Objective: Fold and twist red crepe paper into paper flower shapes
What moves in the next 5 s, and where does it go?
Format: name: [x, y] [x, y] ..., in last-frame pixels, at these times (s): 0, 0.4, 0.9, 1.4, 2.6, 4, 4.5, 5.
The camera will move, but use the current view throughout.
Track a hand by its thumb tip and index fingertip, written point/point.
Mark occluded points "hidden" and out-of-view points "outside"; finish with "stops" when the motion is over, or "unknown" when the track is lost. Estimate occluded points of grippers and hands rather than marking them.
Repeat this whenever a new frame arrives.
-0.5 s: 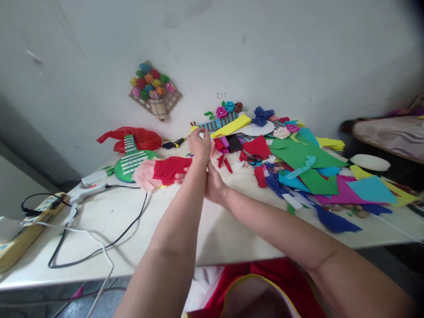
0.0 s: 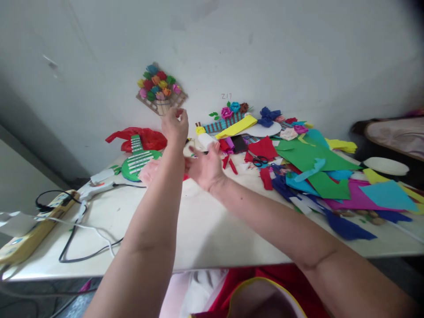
red crepe paper sheet: [183, 167] [183, 167] [184, 165] [183, 166] [208, 172] [213, 182] stops
right hand: [208, 141]/[185, 147] [210, 156]/[204, 160] [193, 191]/[191, 183] [194, 183]/[194, 181] [213, 167]/[215, 158] [215, 171]/[214, 168] [218, 170]/[214, 166] [219, 170]/[213, 167]

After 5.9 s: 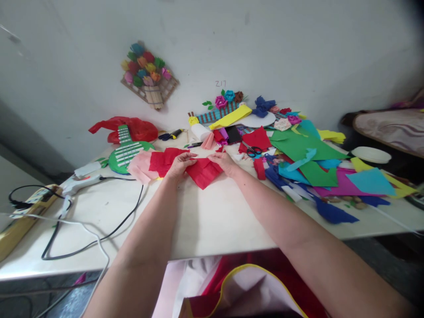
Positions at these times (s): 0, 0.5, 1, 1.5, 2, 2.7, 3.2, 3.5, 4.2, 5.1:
left hand: [197, 161]/[196, 156] [198, 161]/[198, 158] [204, 163]/[203, 164] [205, 164]/[201, 167] [197, 157]/[194, 166] [204, 164]/[198, 167] [199, 155]/[194, 162] [200, 156]/[196, 162] [202, 153]/[197, 158] [201, 153]/[197, 159]
right hand: [207, 157]/[206, 159] [207, 160]/[211, 163] [206, 161]/[211, 164] [206, 163]/[208, 165] [206, 159]/[211, 164] [206, 159]/[213, 164] [210, 151]/[208, 156] [205, 159]/[206, 156] [204, 160]/[204, 156] [206, 160]/[206, 159]

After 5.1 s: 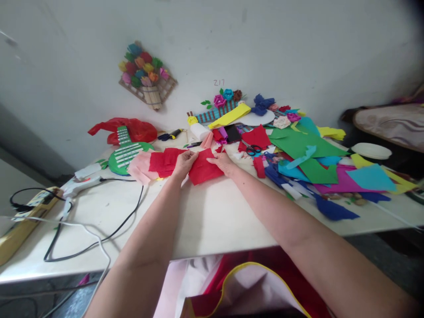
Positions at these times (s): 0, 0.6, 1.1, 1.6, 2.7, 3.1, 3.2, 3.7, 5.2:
right hand: [206, 159]/[205, 159] [206, 158]/[206, 159] [207, 159]/[202, 154] [210, 161]/[203, 158] [207, 159]/[202, 161] [206, 160]/[202, 163] [205, 160]/[202, 164] [204, 159]/[213, 165] [204, 158]/[213, 164]

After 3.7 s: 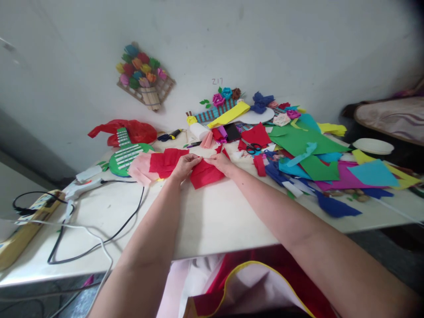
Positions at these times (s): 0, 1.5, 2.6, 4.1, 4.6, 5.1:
red crepe paper sheet: [207, 174] [204, 172] [203, 158] [204, 163] stops
left hand: [203, 159]/[200, 162] [201, 156]/[195, 162] [192, 148]/[190, 157] [198, 153]/[195, 161] stops
right hand: [203, 159]/[213, 164] [204, 158]/[213, 163] [207, 153]/[207, 159] [206, 156]/[207, 160] [206, 156]/[203, 154] [205, 157]/[201, 153]

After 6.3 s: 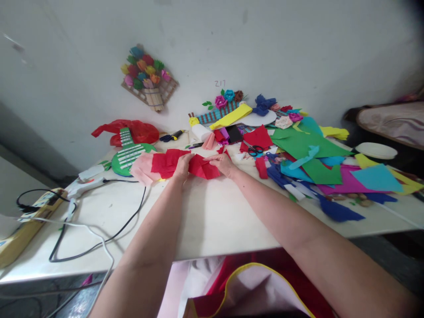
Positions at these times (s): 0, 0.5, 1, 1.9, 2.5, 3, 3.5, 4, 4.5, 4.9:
red crepe paper sheet: [205, 168] [206, 168] [208, 170] [208, 170] [208, 170] [209, 171] [211, 173] [212, 175] [212, 176] [210, 173]
left hand: [195, 154]/[194, 159] [201, 156]/[198, 162] [205, 157]/[203, 160] [206, 160]/[206, 160] [205, 159]/[202, 161] [206, 161]/[204, 162] [209, 163]/[205, 164] [211, 166]/[206, 166] [213, 167]/[206, 168] [208, 162]/[204, 164]
right hand: [210, 162]/[203, 160] [211, 154]/[206, 154] [208, 157]/[214, 164] [208, 157]/[212, 164] stops

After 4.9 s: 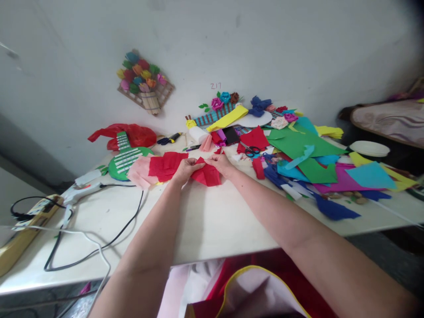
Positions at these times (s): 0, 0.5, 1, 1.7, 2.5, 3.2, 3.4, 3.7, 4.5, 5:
red crepe paper sheet: [207, 175] [206, 173] [205, 171] [204, 172] [201, 162] [203, 165] [202, 166] stops
left hand: [206, 164]/[202, 166] [203, 160]/[198, 164] [200, 157]/[197, 163] [201, 158]/[198, 162] [192, 151]/[190, 156] [199, 158]/[197, 161] [199, 159]/[194, 162] [200, 161]/[196, 163] [197, 164]/[198, 160] [196, 163]/[198, 159]

